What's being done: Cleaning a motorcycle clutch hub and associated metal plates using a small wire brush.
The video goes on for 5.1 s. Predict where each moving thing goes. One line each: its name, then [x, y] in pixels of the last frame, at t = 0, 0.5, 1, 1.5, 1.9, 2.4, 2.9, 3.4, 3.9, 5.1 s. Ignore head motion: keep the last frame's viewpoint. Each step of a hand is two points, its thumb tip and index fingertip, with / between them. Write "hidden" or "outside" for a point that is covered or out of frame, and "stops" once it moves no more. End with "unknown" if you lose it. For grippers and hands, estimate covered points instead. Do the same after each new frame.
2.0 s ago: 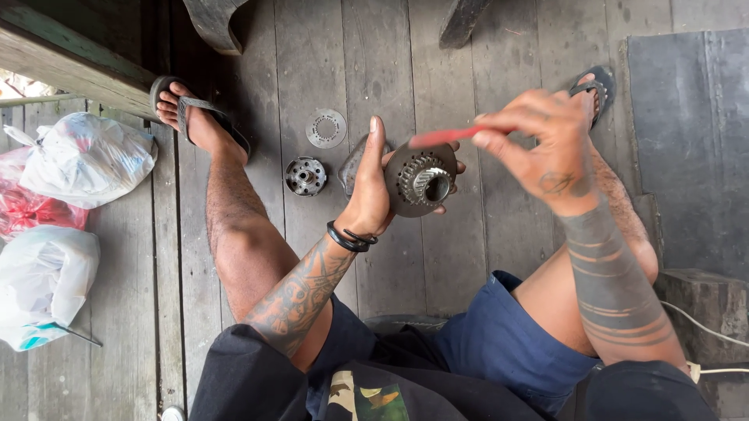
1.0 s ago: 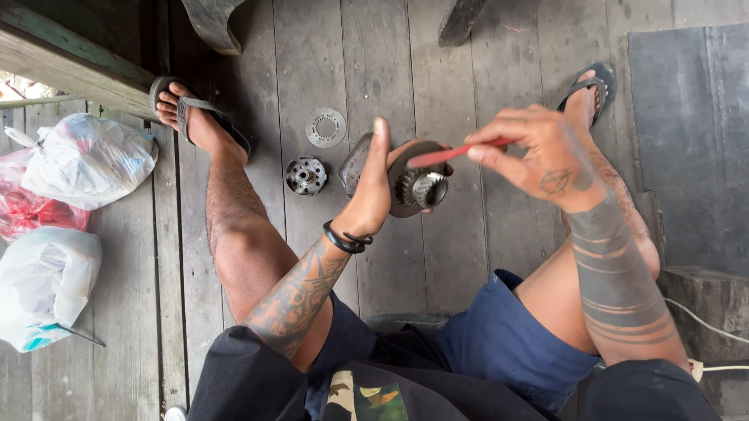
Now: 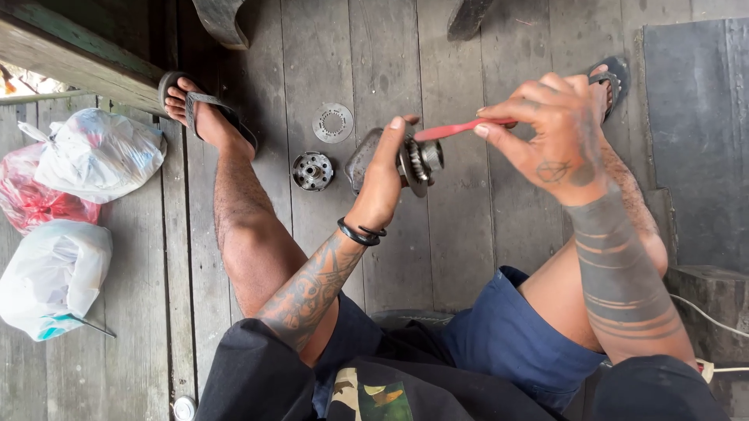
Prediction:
metal clutch gear with disc: [418, 163] [388, 138] [405, 140] [404, 143] [407, 151] [432, 178] [432, 178] [435, 182] [437, 189] [382, 151]
small red wire brush: [473, 125] [439, 155] [474, 134] [501, 120] [475, 135] [467, 153] [481, 141] [492, 131] [464, 162] [460, 154]
left hand: [394, 124]/[421, 121] [340, 112]/[393, 95] [365, 113]/[425, 107] [357, 115]/[417, 105] [363, 122]/[426, 110] [393, 127]/[456, 156] [390, 121]/[458, 151] [392, 121]/[462, 155] [400, 124]/[464, 166] [332, 131]/[376, 113]
right hand: [474, 123]/[478, 116] [445, 159]/[440, 151] [481, 135]/[481, 122] [506, 124]/[510, 111] [483, 139]/[484, 128] [472, 153]/[473, 145] [486, 144]/[491, 133] [501, 136]/[503, 126] [471, 168]/[476, 159] [474, 160]/[464, 152]

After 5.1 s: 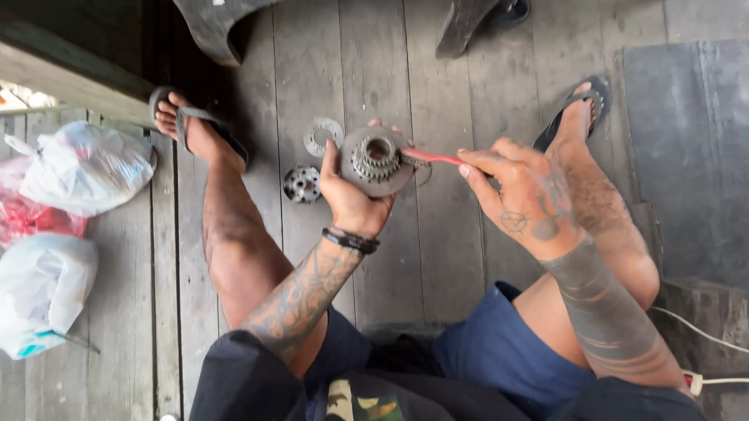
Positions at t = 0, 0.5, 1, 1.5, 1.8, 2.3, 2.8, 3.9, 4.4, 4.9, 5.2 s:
metal clutch gear with disc: [377, 158] [392, 160] [380, 162] [383, 164] [382, 164] [389, 172] [386, 200] [405, 165] [404, 174] stops
small red wire brush: [454, 161] [435, 176] [455, 157] [450, 156] [452, 147] [478, 137] [420, 180] [460, 144] [473, 136] [470, 135] [464, 140]
left hand: [327, 138]/[372, 120] [348, 143]/[388, 126] [332, 147]/[368, 127] [337, 149]/[379, 131] [335, 147]/[381, 129] [346, 139]/[396, 132] [356, 158]/[395, 157] [371, 132]/[417, 125] [375, 136]/[416, 140] stops
right hand: [467, 168]/[457, 159] [445, 174]/[441, 171] [465, 157]/[459, 149] [463, 160]/[454, 151] [464, 157]/[452, 146] [488, 124]/[485, 132] [425, 178]/[442, 177] [462, 147]/[478, 142] [471, 139]/[491, 134] [468, 139]/[490, 133] [458, 143]/[486, 140]

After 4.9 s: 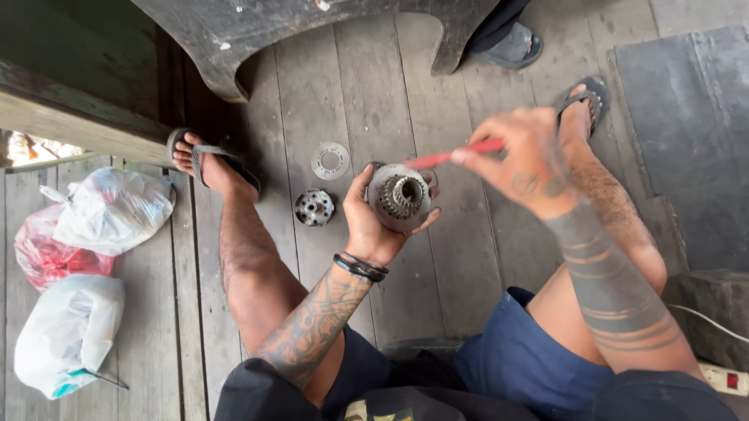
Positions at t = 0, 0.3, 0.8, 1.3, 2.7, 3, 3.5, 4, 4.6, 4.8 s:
metal clutch gear with disc: [399, 196] [402, 196] [404, 196] [400, 197] [392, 174] [394, 180] [377, 167] [385, 169] stops
small red wire brush: [456, 154] [452, 160] [441, 186] [442, 185] [445, 190] [444, 205] [429, 185] [441, 185] [435, 188] [430, 198]
left hand: [370, 163]/[407, 162] [369, 167]/[409, 161] [368, 166]/[415, 157] [365, 167]/[411, 160] [382, 183]/[396, 137] [384, 195]/[401, 145] [356, 174]/[376, 128] [367, 173]/[385, 131] stops
right hand: [455, 159]/[476, 151] [447, 163]/[474, 158] [441, 188]/[462, 181] [439, 189]/[467, 177] [448, 196]/[453, 203] [453, 195]/[460, 236] [445, 198]/[451, 186] [452, 185]/[452, 200] [449, 186]/[454, 198] [439, 197]/[447, 205]

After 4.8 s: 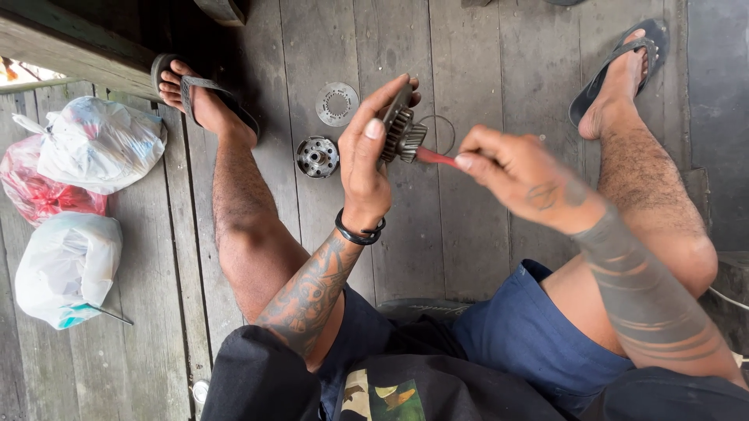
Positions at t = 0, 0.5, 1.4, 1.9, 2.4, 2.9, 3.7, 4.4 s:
metal clutch gear with disc: [400, 129] [379, 127] [401, 135] stops
small red wire brush: [449, 161] [440, 158] [487, 120] [479, 130] [468, 142] [472, 140] [472, 138] [470, 134]
left hand: [380, 128]/[402, 79] [343, 111]/[383, 77] [377, 126]/[404, 83] [371, 130]/[398, 82] [368, 130]/[396, 79] [368, 131]/[394, 81] [372, 141]/[396, 77] [377, 140]/[395, 79]
right hand: [460, 161]/[468, 171] [456, 160]/[464, 167] [498, 114]/[506, 113] [494, 125]/[500, 125] [484, 138]/[485, 139] [485, 134]/[490, 141] [490, 131]/[500, 123] [482, 134]/[489, 120]

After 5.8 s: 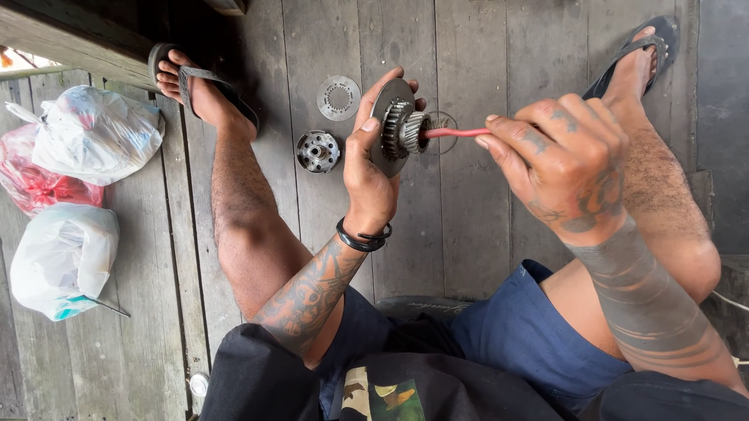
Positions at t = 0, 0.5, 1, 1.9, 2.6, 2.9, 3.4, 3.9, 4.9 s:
metal clutch gear with disc: [399, 127] [401, 129] [413, 135] [414, 133] [401, 120] [417, 129] [394, 122] [403, 123] [408, 125]
small red wire brush: [468, 132] [472, 129] [467, 138] [471, 134] [488, 128] [468, 148] [481, 135] [472, 137] [490, 118]
left hand: [373, 126]/[396, 72] [376, 126]/[401, 74] [390, 131]/[416, 81] [390, 131]/[416, 77] [388, 138]/[399, 67] [405, 158]/[420, 82] [373, 150]/[394, 66] [389, 140]/[400, 70] [375, 113]/[400, 68]
right hand: [482, 129]/[489, 121] [486, 126]/[497, 118] [460, 134]/[466, 130] [479, 130]/[489, 125] [500, 120]/[519, 124] [483, 143]/[496, 160] [503, 127]/[509, 125] [478, 139]/[481, 119] [516, 114]/[525, 100]

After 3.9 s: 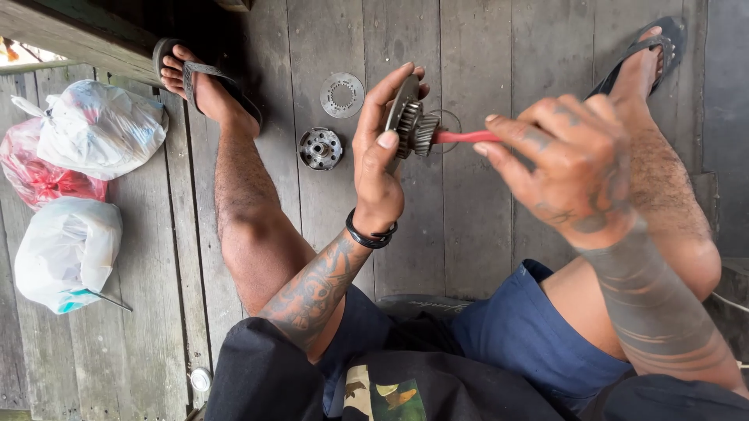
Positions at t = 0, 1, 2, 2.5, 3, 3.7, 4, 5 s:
metal clutch gear with disc: [408, 123] [414, 125] [414, 126] [413, 125] [419, 130] [408, 125] [394, 117] [466, 171]
small red wire brush: [477, 137] [496, 118] [492, 120] [484, 128] [468, 144] [491, 147] [583, 121] [546, 90]
left hand: [395, 140]/[407, 69] [381, 113]/[406, 67] [384, 111]/[410, 69] [387, 112]/[410, 71] [390, 113]/[419, 77] [375, 115]/[413, 68] [346, 102]/[402, 55] [482, 206]/[495, 149]
right hand: [483, 140]/[487, 119] [523, 114]/[532, 100] [507, 119]/[516, 102] [484, 123]/[500, 119] [480, 135]/[502, 153] [526, 148]/[517, 177] [614, 129]/[583, 140] [504, 158]/[530, 151]

